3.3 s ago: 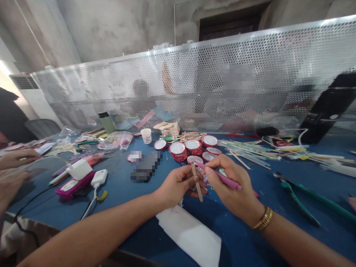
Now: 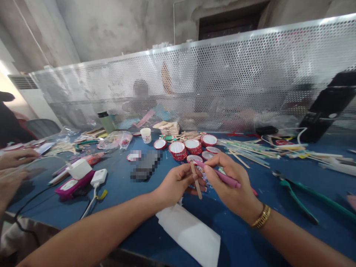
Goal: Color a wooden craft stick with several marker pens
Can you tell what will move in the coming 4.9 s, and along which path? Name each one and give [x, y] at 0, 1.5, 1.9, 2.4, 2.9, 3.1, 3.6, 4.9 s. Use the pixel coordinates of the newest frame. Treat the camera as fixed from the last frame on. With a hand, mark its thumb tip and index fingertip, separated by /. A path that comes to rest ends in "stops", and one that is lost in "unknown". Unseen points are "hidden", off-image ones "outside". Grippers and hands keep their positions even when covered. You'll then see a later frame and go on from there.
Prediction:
pink-purple marker pen: [220, 176] [218, 177] [220, 176] [220, 175] [218, 177] [219, 176] [217, 175] [213, 174]
left hand: [206, 174]/[203, 175] [206, 174]/[201, 176] [206, 173]/[201, 175] [206, 173]/[200, 175] [206, 174]/[200, 177] [205, 174]/[200, 176] [206, 175]/[204, 179] [206, 177]/[205, 183]
right hand: [207, 167]/[207, 170] [205, 169]/[205, 173] [206, 167]/[207, 171] [206, 166]/[207, 171] [205, 168]/[205, 172] [206, 168]/[206, 172] [205, 167]/[206, 170] [200, 169]/[197, 163]

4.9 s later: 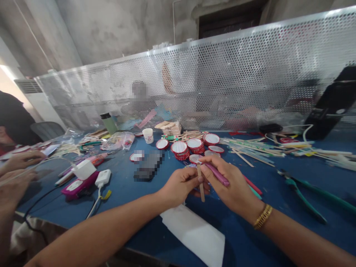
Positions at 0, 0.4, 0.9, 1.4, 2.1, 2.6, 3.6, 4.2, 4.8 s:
pink-purple marker pen: [216, 173] [216, 173] [216, 173] [224, 172] [223, 177] [222, 176] stops
left hand: [209, 176]/[208, 183] [210, 177]/[209, 182] [210, 177]/[208, 182] [208, 173]/[204, 178] stops
right hand: [203, 168]/[200, 162] [203, 168]/[200, 162] [203, 168]/[200, 162] [213, 164]/[213, 163] [210, 167]/[213, 174] [211, 167]/[213, 174] [212, 165]/[214, 172] stops

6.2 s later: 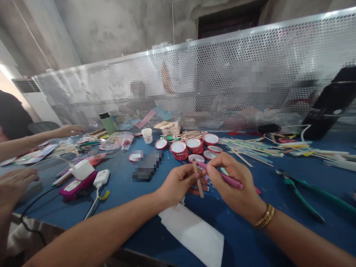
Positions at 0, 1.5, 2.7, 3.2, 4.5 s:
right hand: [210, 166]/[212, 173] [211, 165]/[213, 172] [212, 166]/[214, 172] [208, 166]/[205, 165] [208, 166]/[209, 173]

